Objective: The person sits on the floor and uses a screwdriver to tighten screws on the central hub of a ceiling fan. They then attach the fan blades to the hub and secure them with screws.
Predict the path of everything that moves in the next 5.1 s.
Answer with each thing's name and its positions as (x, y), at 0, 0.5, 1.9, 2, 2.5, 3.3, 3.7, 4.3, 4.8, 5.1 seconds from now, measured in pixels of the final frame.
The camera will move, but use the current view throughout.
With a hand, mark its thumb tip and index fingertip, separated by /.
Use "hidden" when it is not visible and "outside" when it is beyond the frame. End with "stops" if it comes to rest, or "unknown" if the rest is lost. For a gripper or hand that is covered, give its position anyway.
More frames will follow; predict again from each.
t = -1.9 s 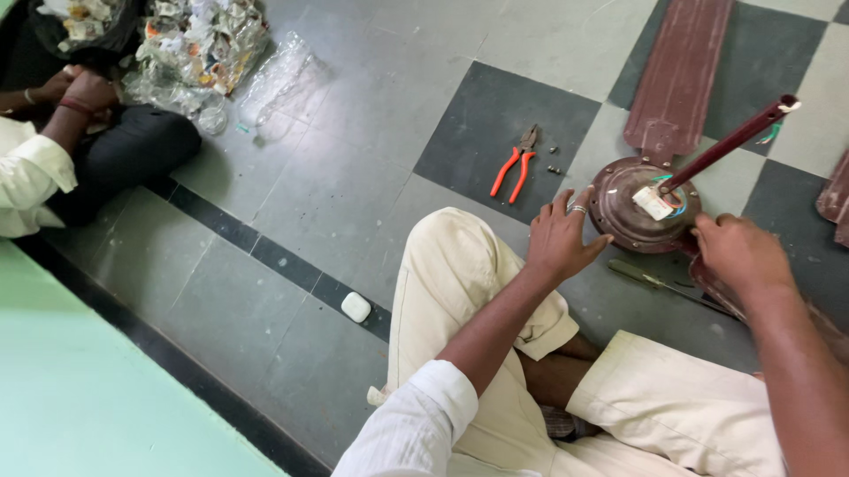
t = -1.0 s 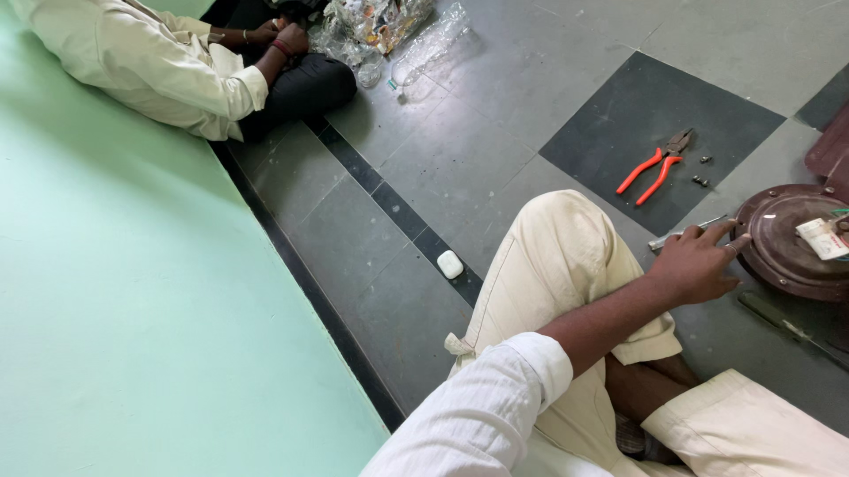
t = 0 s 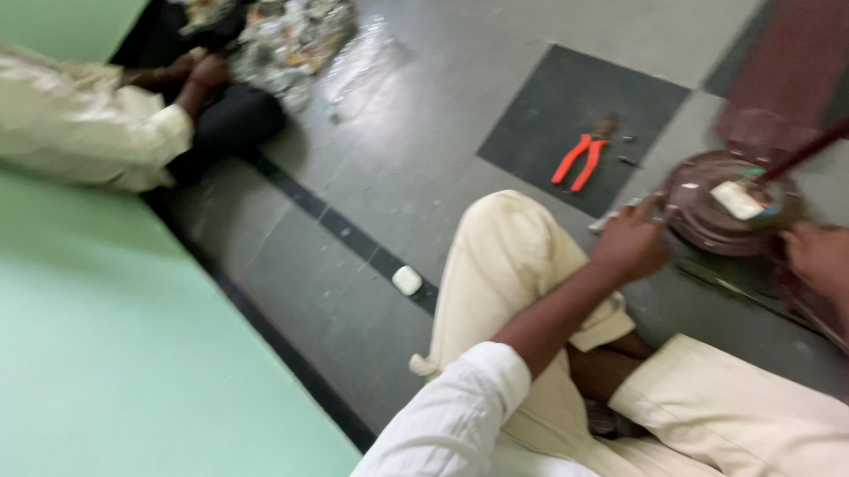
maroon ceiling fan: (731, 203) (743, 192) (745, 194) (746, 194) (743, 192) stops
left hand: (668, 251)/(676, 204) (662, 243)/(664, 205) (695, 246)/(663, 233) stops
right hand: (792, 224)/(806, 232) (762, 227)/(779, 230) (771, 248)/(778, 247) (778, 246)/(782, 247) (782, 240)/(788, 235) (770, 238)/(774, 232) (776, 238)/(780, 231) (777, 238)/(787, 234) (769, 232)/(786, 240) (776, 237)/(788, 235)

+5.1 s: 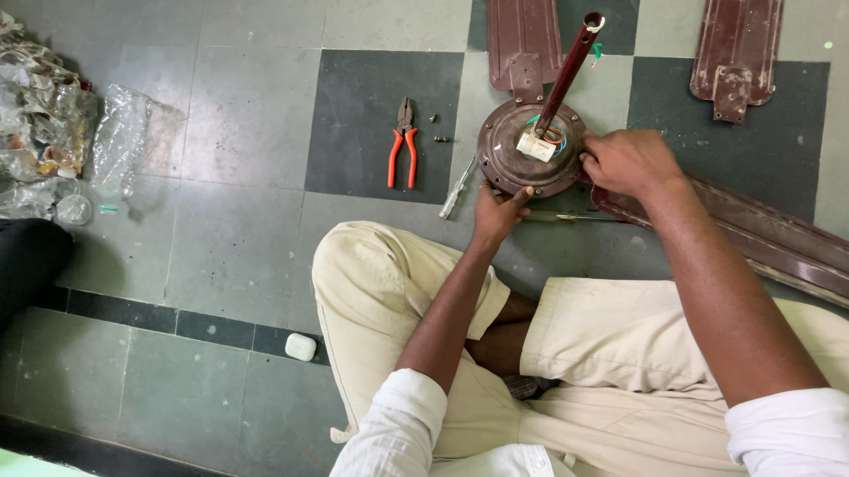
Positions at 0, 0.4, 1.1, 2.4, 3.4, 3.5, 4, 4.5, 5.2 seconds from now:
long screwdriver with black and translucent yellow handle: (568, 216) (568, 216) (568, 216) (719, 109) (707, 93) (706, 93) (691, 100) (698, 98) (674, 111)
left hand: (530, 188)/(505, 183) (529, 189)/(505, 183) (542, 201)/(501, 183) (582, 215)/(612, 173) (578, 212)/(604, 169) (578, 213)/(603, 169) (577, 218)/(603, 171) (522, 203)/(511, 170) (380, 183)/(367, 176)
right hand: (586, 158)/(596, 149) (588, 151)/(596, 140) (592, 160)/(590, 152) (716, 96)/(750, 79) (696, 85)/(734, 66) (693, 86)/(732, 60) (677, 91)/(706, 72) (672, 103)/(697, 84) (662, 130)/(676, 111)

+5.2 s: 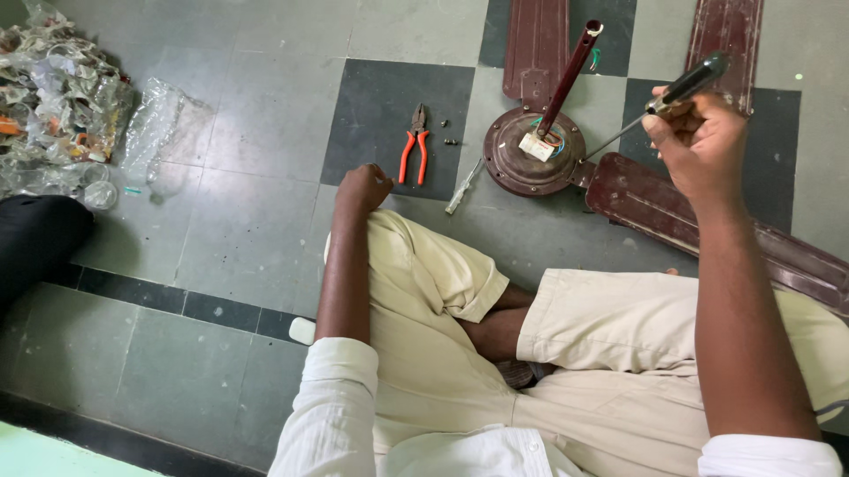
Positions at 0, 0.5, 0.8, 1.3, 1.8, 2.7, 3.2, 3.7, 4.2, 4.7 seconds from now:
long screwdriver with black and translucent yellow handle: (654, 109) (660, 111) (659, 112) (654, 112) (658, 111) (655, 107) (662, 106) (686, 89) (696, 81) (686, 83)
left hand: (392, 182)/(381, 177) (392, 184)/(382, 180) (391, 182)/(380, 180) (391, 181)/(381, 179) (390, 180)/(380, 177) (391, 180)/(380, 179) (492, 174)/(489, 186) (511, 181)/(513, 188) stops
right hand: (644, 120)/(655, 108) (647, 117)/(664, 110) (648, 121)/(656, 111) (644, 119)/(667, 108) (648, 121)/(664, 111) (647, 116)/(656, 108) (651, 113)/(672, 107) (678, 100)/(695, 99) (689, 85)/(695, 79) (681, 91)/(683, 75)

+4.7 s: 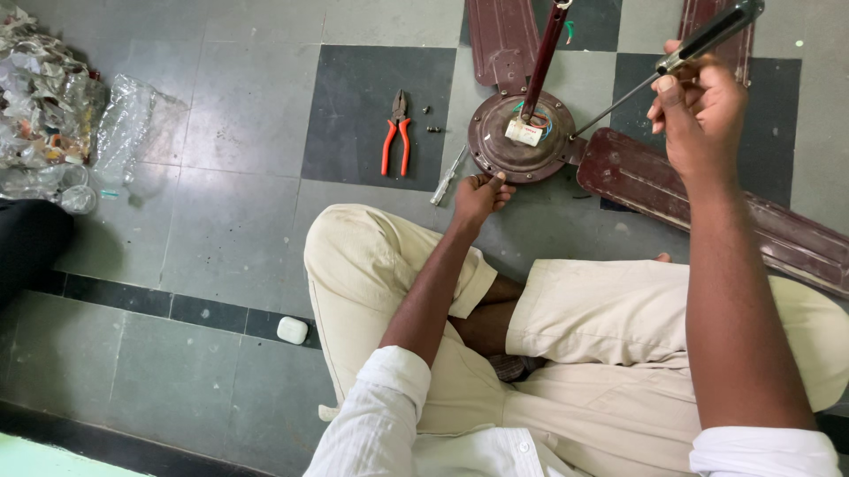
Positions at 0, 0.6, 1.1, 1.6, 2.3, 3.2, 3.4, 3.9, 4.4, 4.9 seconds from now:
long screwdriver with black and translucent yellow handle: (667, 68) (670, 77) (658, 84) (669, 84) (657, 86) (650, 88) (638, 80) (642, 87) stops
left hand: (501, 173)/(505, 183) (503, 172)/(505, 184) (439, 164)/(420, 154) (369, 173)/(366, 172) stops
right hand: (662, 77)/(664, 60) (652, 85)/(674, 61) (653, 95)/(664, 83) (658, 85)/(679, 76) (656, 87)/(656, 76) (639, 90)/(658, 74) (631, 91)/(642, 73) (631, 84)/(644, 71) (628, 88)/(637, 73) (630, 94)/(648, 78)

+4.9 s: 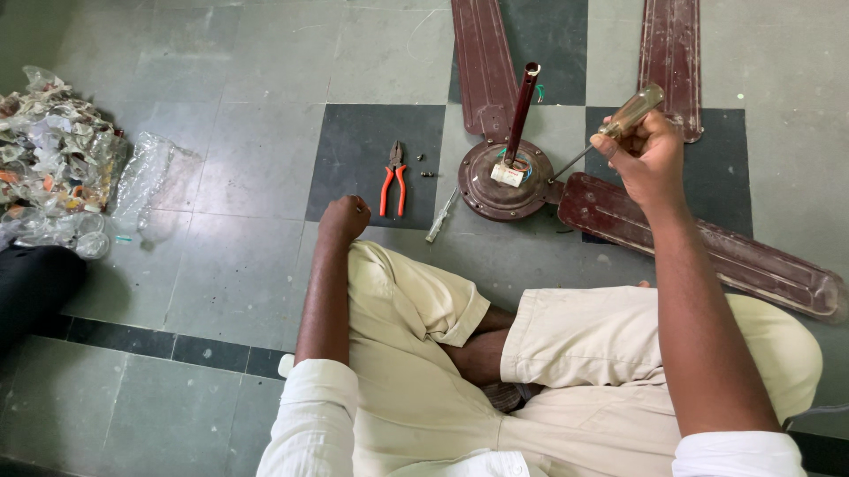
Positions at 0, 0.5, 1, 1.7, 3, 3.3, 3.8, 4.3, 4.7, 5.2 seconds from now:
long screwdriver with black and translucent yellow handle: (605, 133) (605, 131) (604, 131) (603, 136) (646, 54) (663, 38) (662, 104) (679, 171) (654, 166) (635, 165)
left hand: (364, 210)/(364, 207) (364, 208)/(364, 206) (364, 208)/(364, 206) (364, 209)/(364, 207) (359, 197)/(355, 198) (365, 195)/(359, 197) (371, 199)/(369, 200) (377, 214)/(374, 213) (383, 217)/(381, 213) (388, 217)/(383, 214)
right hand: (596, 138)/(611, 126) (598, 135)/(607, 123) (601, 140)/(603, 120) (592, 142)/(621, 134) (645, 62)/(661, 52) (662, 49)/(667, 50) (632, 128)/(644, 120) (603, 172)/(606, 168) (589, 181)/(592, 178) (578, 187)/(583, 187)

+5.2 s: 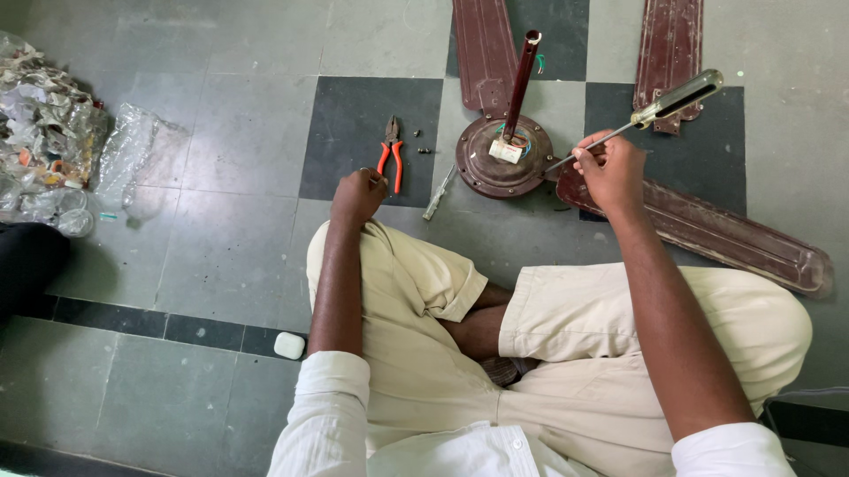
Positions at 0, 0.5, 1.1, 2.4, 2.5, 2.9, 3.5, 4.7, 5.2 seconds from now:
long screwdriver with black and translucent yellow handle: (633, 125) (619, 126) (608, 120) (625, 116) (630, 119) (633, 116) (608, 111) (618, 137) (644, 140)
left hand: (386, 183)/(380, 181) (407, 149)/(405, 147) (416, 139)/(419, 136) (423, 135)/(416, 128) (423, 135)/(416, 129) (427, 139)/(423, 131) (427, 145)/(428, 139) (470, 179)/(470, 173) (473, 173)/(472, 165)
right hand: (576, 149)/(581, 148) (566, 148)/(569, 147) (564, 144)/(568, 142) (571, 134)/(572, 130) (576, 133)/(576, 129) (575, 135)/(575, 131) (560, 136)/(564, 133) (568, 150)/(578, 149) (581, 141)/(587, 140)

